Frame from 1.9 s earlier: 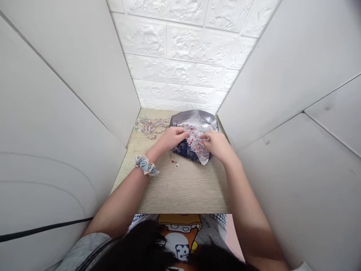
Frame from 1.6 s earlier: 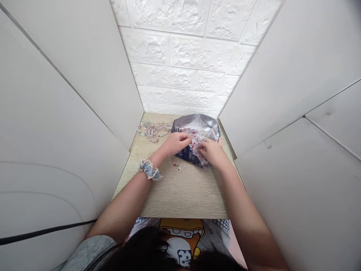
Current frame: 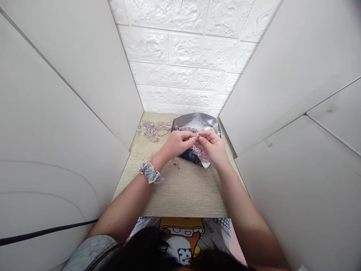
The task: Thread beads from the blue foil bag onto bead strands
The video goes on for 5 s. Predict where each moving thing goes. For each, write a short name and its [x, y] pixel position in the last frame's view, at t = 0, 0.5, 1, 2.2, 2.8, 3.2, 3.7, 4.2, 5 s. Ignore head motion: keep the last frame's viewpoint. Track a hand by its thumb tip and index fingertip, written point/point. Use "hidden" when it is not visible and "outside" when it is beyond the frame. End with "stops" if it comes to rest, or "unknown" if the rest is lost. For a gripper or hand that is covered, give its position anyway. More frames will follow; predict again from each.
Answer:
left hand: [197, 139]/[197, 145] [197, 139]/[194, 148] [197, 140]/[190, 149] [193, 134]/[193, 139] [194, 134]/[195, 141] [197, 137]/[197, 143] [199, 139]/[199, 145] [197, 139]/[197, 145] [197, 140]/[195, 147]
right hand: [200, 138]/[200, 136] [198, 139]/[199, 137] [197, 141]/[197, 142] [197, 146]/[194, 147] [196, 146]/[193, 148] [203, 136]/[201, 136] [199, 139]/[199, 137] [198, 139]/[198, 138] [196, 142]/[195, 139]

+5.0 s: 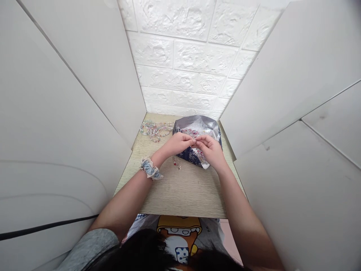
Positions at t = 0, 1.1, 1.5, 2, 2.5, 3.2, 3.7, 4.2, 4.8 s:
left hand: [197, 141]/[195, 148] [197, 136]/[195, 143] [194, 134]/[193, 140] [197, 136]/[196, 141] [199, 137]/[199, 141] [198, 137]/[197, 143] [198, 134]/[197, 143] [195, 134]/[195, 141] [195, 132]/[194, 139]
right hand: [196, 143]/[196, 141] [199, 144]/[196, 146] [197, 146]/[194, 147] [203, 134]/[200, 136] [202, 134]/[201, 137] [199, 136]/[200, 137] [194, 142]/[195, 144] [196, 145]/[193, 145] [195, 146]/[192, 145]

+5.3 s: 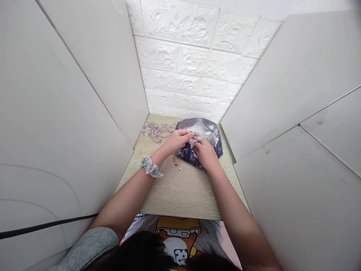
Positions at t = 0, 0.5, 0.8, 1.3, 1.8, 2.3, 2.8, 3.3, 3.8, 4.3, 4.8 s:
left hand: [195, 134]/[195, 140] [196, 137]/[197, 142] [197, 139]/[196, 145] [196, 139]/[195, 146] [200, 140]/[200, 146] [193, 132]/[194, 136] [195, 136]/[195, 141] [196, 137]/[197, 141] [198, 139]/[198, 143] [198, 139]/[197, 144] [196, 140]/[195, 146]
right hand: [195, 149]/[192, 151] [201, 137]/[200, 137] [200, 137]/[200, 138] [198, 139]/[197, 138] [194, 143]/[194, 144] [196, 146]/[193, 148] [193, 148]/[190, 149] [201, 137]/[200, 137] [202, 137]/[201, 137] [201, 138]/[200, 137] [199, 139]/[199, 138]

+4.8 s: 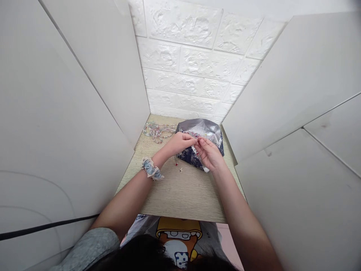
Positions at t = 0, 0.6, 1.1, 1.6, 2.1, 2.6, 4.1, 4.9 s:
left hand: [197, 141]/[196, 147] [200, 137]/[197, 148] [196, 136]/[195, 142] [191, 131]/[191, 137] [189, 129]/[189, 134] [198, 137]/[197, 144] [199, 143]/[198, 148] [197, 143]/[196, 147]
right hand: [200, 140]/[200, 139] [195, 145]/[196, 147] [203, 145]/[202, 150] [201, 154]/[196, 155] [199, 154]/[194, 156] [204, 141]/[201, 142] [200, 143]/[199, 141] [199, 145]/[196, 143]

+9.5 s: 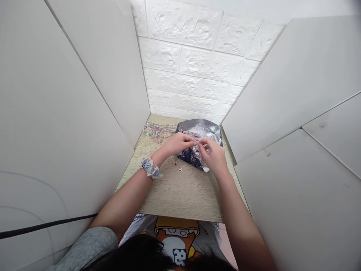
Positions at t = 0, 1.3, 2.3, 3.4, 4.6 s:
right hand: [200, 146]/[198, 144] [198, 145]/[195, 147] [200, 144]/[195, 142] [204, 140]/[203, 138] [205, 141]/[205, 139]

